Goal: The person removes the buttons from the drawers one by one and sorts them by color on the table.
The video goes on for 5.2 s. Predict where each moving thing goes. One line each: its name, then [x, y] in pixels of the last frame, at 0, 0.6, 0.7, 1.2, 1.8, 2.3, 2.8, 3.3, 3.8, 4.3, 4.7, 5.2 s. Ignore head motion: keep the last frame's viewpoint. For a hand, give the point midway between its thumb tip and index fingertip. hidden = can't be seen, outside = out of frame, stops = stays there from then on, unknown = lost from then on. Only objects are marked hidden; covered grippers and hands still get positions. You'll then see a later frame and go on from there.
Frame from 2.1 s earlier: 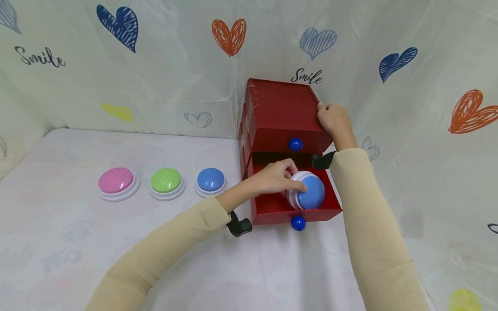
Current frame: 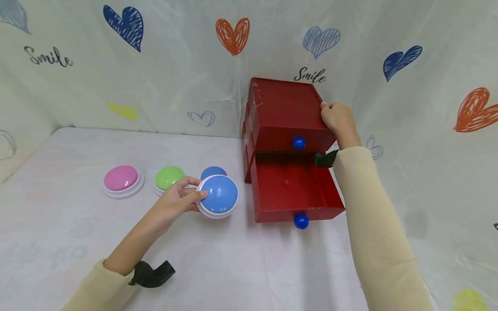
blue button with white base: [218, 196] [209, 213] [210, 215] [212, 220] stops
left hand: [202, 190] [194, 208] [196, 210] [200, 215] [203, 217] [205, 215] [204, 216] [203, 216] [200, 215] [209, 209] [243, 220] [286, 232]

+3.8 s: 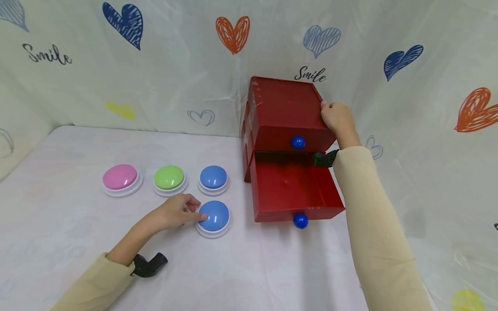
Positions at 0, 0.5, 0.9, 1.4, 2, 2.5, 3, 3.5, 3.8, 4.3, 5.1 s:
red drawer with blue knob: [296, 190] [296, 190] [296, 190] [296, 190] [296, 190] [296, 190] [295, 183] [294, 178] [293, 174] [291, 171] [287, 167]
left hand: [199, 214] [208, 207] [242, 219] [285, 232] [303, 230] [305, 226] [303, 215] [303, 202] [299, 195] [296, 187] [293, 174]

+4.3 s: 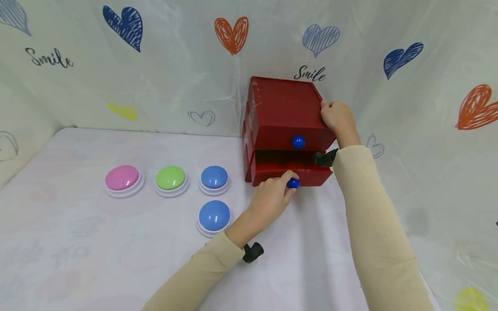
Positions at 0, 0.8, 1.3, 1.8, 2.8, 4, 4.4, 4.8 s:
red drawer with blue knob: [291, 170] [288, 167] [286, 164] [285, 162] stops
red drawer with blue knob: hidden hidden hidden [290, 177] [290, 177] [280, 175] stops
left hand: [296, 186] [293, 173] [292, 168] [291, 166] [290, 165] [281, 179] stops

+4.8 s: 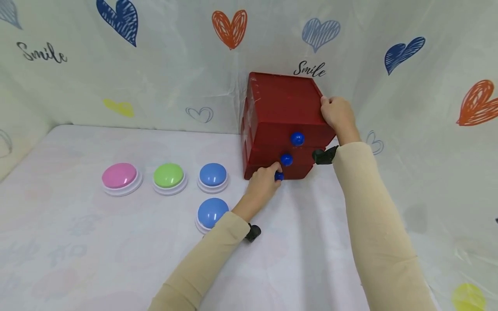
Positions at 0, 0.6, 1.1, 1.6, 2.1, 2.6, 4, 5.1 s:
red drawer with blue knob: [279, 173] [279, 175] [280, 180] [280, 184] [281, 187] [282, 190] [285, 202] [286, 202]
left hand: [280, 177] [282, 185] [282, 195] [283, 201] [285, 206] [286, 211] [291, 238] [284, 210]

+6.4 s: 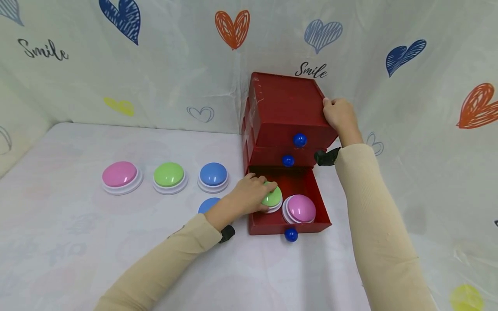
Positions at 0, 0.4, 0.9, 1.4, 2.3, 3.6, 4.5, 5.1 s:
green button with white base: [269, 197] [269, 197] [269, 197] [271, 196] [257, 186] [167, 207] [165, 214] [165, 214]
left hand: [271, 201] [272, 202] [273, 201] [274, 200] [259, 192] [167, 212] [163, 216] [163, 217]

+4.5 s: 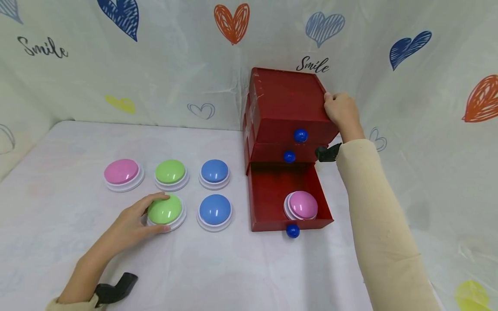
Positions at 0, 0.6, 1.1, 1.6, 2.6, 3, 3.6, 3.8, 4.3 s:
left hand: [165, 213] [164, 214] [163, 214] [173, 209] [244, 201] [270, 201] [293, 199] [297, 202] [304, 210]

